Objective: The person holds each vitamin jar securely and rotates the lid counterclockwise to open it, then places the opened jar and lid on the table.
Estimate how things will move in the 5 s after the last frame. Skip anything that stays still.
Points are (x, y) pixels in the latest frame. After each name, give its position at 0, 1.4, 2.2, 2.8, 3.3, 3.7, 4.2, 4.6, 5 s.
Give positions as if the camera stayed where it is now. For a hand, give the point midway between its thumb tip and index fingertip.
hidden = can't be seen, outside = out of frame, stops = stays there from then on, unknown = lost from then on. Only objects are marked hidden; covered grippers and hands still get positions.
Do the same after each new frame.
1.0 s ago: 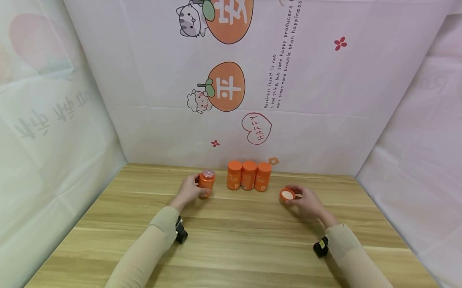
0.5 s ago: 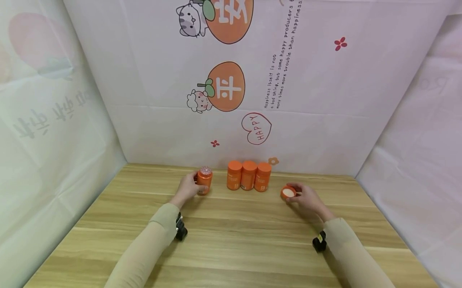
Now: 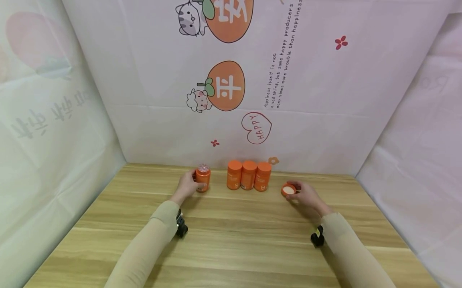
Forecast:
left hand: (207, 178) (202, 174) (200, 174) (200, 174) (199, 180) (195, 182) (197, 187) (203, 190) (211, 192)
right hand: (292, 189) (295, 185) (296, 185) (298, 185) (302, 186) (305, 190) (305, 195) (303, 199) (298, 201)

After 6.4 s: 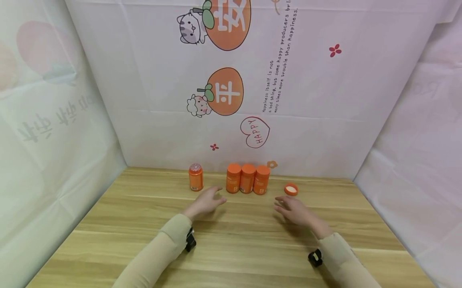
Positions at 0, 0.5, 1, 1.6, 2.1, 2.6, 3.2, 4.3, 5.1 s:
left hand: (228, 193) (231, 189) (232, 187) (235, 184) (237, 182) (237, 181) (237, 181) (235, 185) (237, 189)
right hand: (280, 202) (275, 201) (272, 201) (269, 201) stops

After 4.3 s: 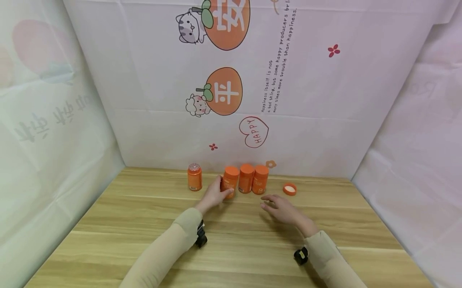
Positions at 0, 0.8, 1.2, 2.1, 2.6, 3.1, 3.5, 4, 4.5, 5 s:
orange vitamin jar with lid: (230, 182) (232, 186) (233, 190) (237, 195) (239, 198) (242, 201) (245, 203) (246, 205) stops
left hand: (234, 185) (236, 189) (238, 193) (239, 200) (242, 202) (245, 205) (247, 208) (248, 210) stops
right hand: (266, 201) (265, 200) (265, 199) (263, 196) (262, 195) (260, 193) (260, 193) (259, 193) (256, 195) (256, 197)

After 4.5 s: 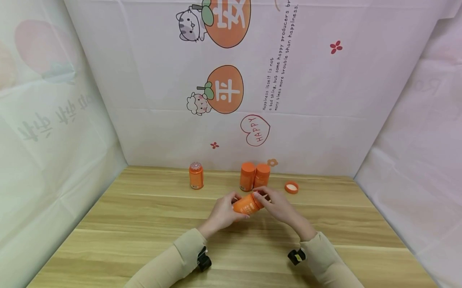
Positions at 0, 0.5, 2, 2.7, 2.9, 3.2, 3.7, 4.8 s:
right hand: (257, 193) (257, 196) (260, 200) (261, 202) (261, 203) (261, 203) (261, 204) (260, 200)

